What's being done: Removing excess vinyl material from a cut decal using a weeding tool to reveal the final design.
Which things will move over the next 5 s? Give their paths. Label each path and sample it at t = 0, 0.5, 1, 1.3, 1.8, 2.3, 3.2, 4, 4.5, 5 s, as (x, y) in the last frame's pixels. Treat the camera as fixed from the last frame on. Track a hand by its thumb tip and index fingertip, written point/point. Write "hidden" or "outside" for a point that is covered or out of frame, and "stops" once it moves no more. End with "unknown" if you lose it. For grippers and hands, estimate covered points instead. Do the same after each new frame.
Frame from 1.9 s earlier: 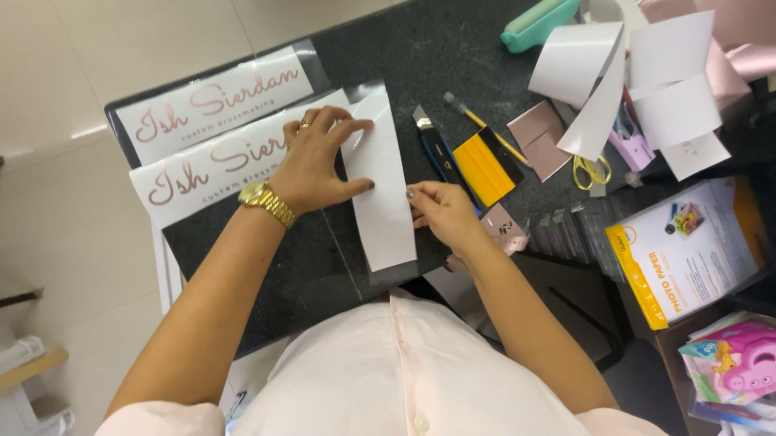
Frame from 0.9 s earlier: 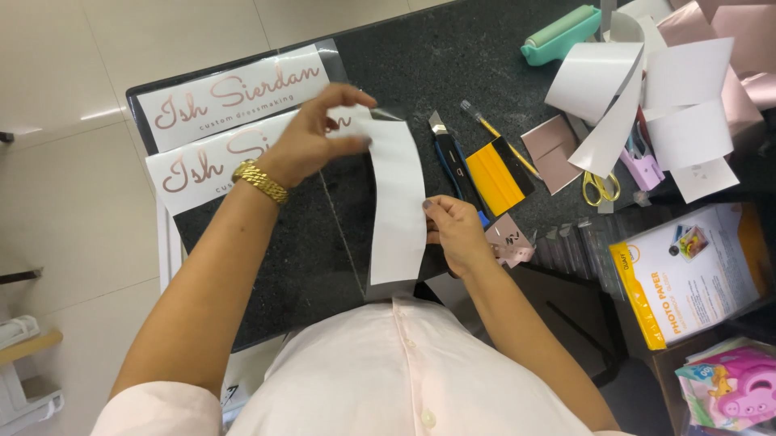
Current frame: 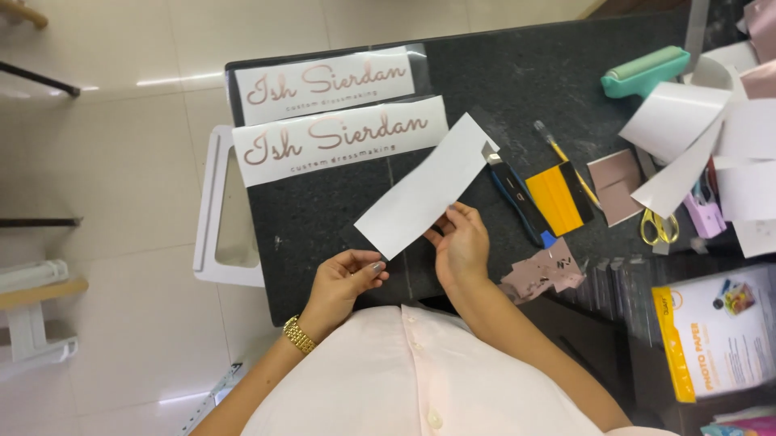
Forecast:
white-backed rose gold vinyl decal strip with clear transfer film: (426, 189) (412, 197) (422, 200) (429, 208) (428, 207) (424, 203) (419, 205) (421, 199) (417, 198) (425, 201)
left hand: (380, 270)/(380, 256) (374, 279)/(376, 265) (351, 262)/(356, 255) (357, 269)/(365, 260) (366, 275)/(376, 266) (360, 274)/(370, 266) (346, 271)/(363, 266) (364, 277)/(365, 259) (364, 277)/(357, 263) (367, 277)/(358, 236)
right hand: (451, 209)/(451, 207) (376, 274)/(380, 268) (392, 278)/(393, 281) (386, 277)/(389, 268) (372, 266)/(372, 263) (382, 262)/(378, 263) (391, 257)/(394, 252) (380, 269)/(394, 241) (385, 263)/(398, 237) (386, 261)/(395, 242)

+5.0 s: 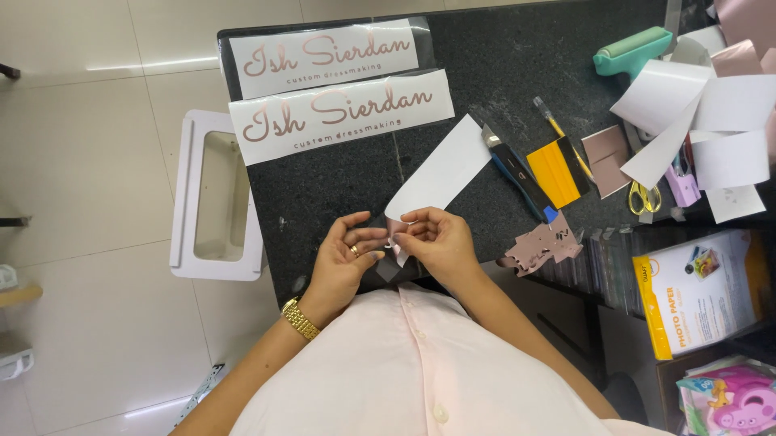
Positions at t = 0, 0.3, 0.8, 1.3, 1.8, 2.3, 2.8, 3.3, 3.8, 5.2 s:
left hand: (378, 257)/(367, 215) (378, 255)/(371, 215) (388, 246)/(378, 223) (389, 251)/(366, 221) (388, 254)/(368, 216) (383, 251)/(365, 204) (381, 251)/(366, 204) (380, 250)/(371, 195) stops
right hand: (396, 240)/(403, 221) (404, 229)/(406, 219) (398, 244)/(408, 203) (409, 230)/(411, 190) (394, 237)/(392, 216) (407, 203)/(404, 202) (413, 197)/(411, 196) (422, 188)/(419, 187) (422, 183)/(420, 184) (422, 222)/(423, 188)

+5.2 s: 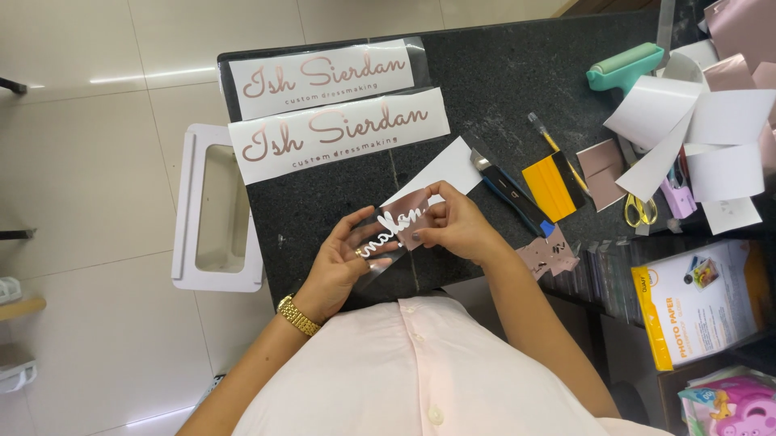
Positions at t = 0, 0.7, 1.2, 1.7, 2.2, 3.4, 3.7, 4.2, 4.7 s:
white-backed rose gold vinyl decal strip with clear transfer film: (416, 196) (406, 198) (406, 197) (402, 199) (401, 199) (398, 195) (396, 197) (396, 199) (408, 193)
left hand: (374, 267)/(373, 210) (386, 253)/(359, 212) (383, 252)/(363, 213) (382, 252)/(360, 213) (379, 245)/(356, 213) (369, 249)/(360, 206) (363, 250)/(354, 203) (378, 255)/(350, 206) (365, 255)/(349, 211)
right hand: (419, 238)/(420, 204) (391, 243)/(401, 205) (389, 242)/(388, 205) (388, 241)/(385, 203) (386, 243)/(386, 204) (378, 232)/(381, 202) (374, 232)/(381, 201) (373, 237)/(371, 202) (368, 236)/(364, 206)

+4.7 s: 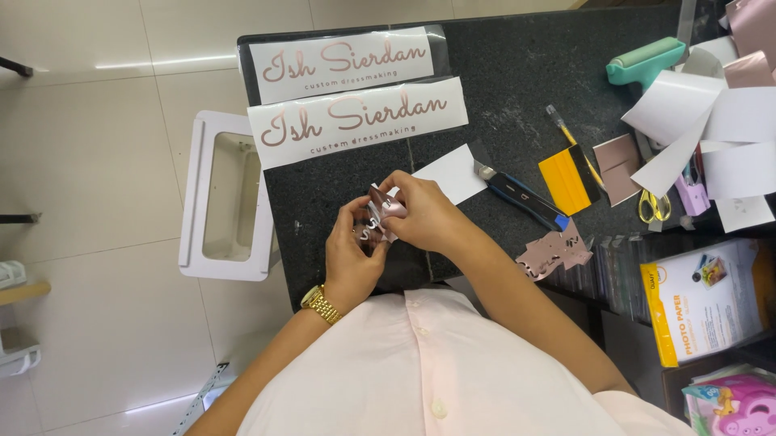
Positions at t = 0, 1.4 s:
right hand: (386, 224)/(382, 194) (402, 214)/(403, 183)

